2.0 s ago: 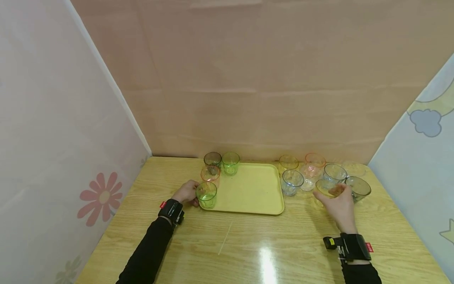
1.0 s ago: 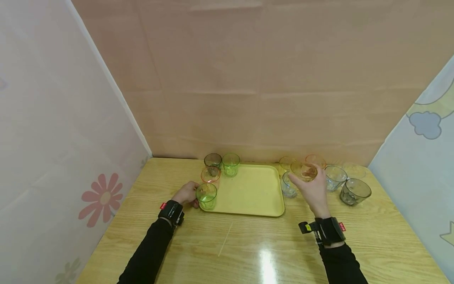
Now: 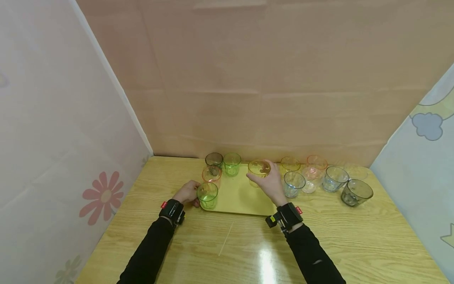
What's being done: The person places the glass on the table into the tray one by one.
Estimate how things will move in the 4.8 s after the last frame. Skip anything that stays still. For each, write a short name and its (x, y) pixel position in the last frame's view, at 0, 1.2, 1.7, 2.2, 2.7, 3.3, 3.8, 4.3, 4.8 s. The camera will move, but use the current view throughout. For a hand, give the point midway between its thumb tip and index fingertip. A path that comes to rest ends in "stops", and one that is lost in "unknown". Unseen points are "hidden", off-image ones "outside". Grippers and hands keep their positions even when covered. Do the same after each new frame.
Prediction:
yellow glass: (258, 173) (233, 180) stops
right hand: (259, 167) (234, 177) (232, 177) (231, 177) (238, 177) (268, 171) (309, 172) (308, 180) (302, 182)

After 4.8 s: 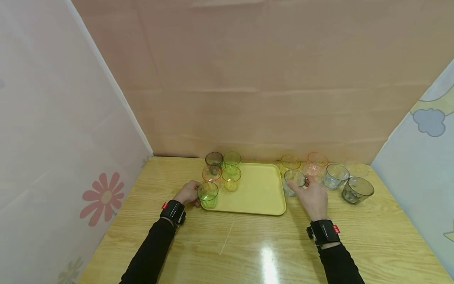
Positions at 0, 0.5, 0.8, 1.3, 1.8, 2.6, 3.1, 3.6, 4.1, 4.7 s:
blue glass: (294, 183) (293, 182) (294, 183) (295, 185) (295, 183) (267, 182) (246, 188) (234, 194) (230, 195) (229, 196)
right hand: (302, 180) (300, 182) (300, 182) (303, 185) (300, 181) (267, 180) (244, 188) (233, 195) stops

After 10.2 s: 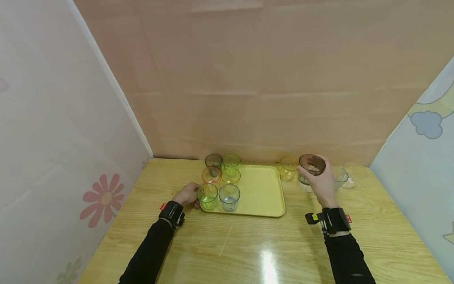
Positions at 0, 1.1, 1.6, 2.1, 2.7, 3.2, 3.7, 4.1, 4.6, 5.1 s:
dark gray glass: (311, 169) (258, 169) (252, 165) stops
right hand: (314, 165) (258, 165) (253, 163) (252, 163) (253, 164) (262, 164) (279, 164) (292, 162) (291, 168) (290, 166)

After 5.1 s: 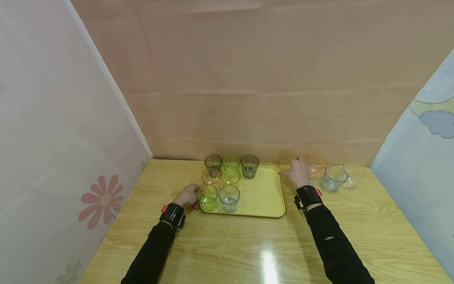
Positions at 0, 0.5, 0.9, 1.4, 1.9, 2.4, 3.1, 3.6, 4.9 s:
yellow glass: (287, 167) (279, 164) (275, 166) (268, 170) (257, 175) (252, 181) stops
right hand: (290, 166) (282, 159) (275, 162) (268, 165) (256, 173) (253, 180) (252, 180) (254, 179) (321, 172)

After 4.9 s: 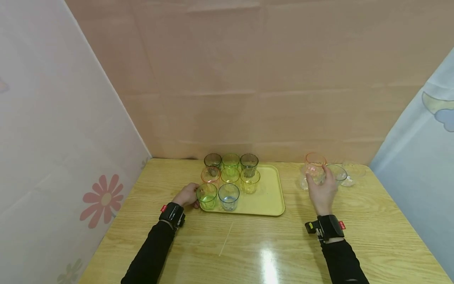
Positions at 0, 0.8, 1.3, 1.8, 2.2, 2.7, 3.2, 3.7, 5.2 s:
clear glass: (308, 177) (308, 176) (307, 176) (306, 176) (299, 175) (280, 180) (269, 187) (255, 196) (249, 198)
right hand: (320, 171) (316, 171) (314, 172) (312, 173) (303, 172) (283, 177) (269, 186) (256, 197) (269, 191)

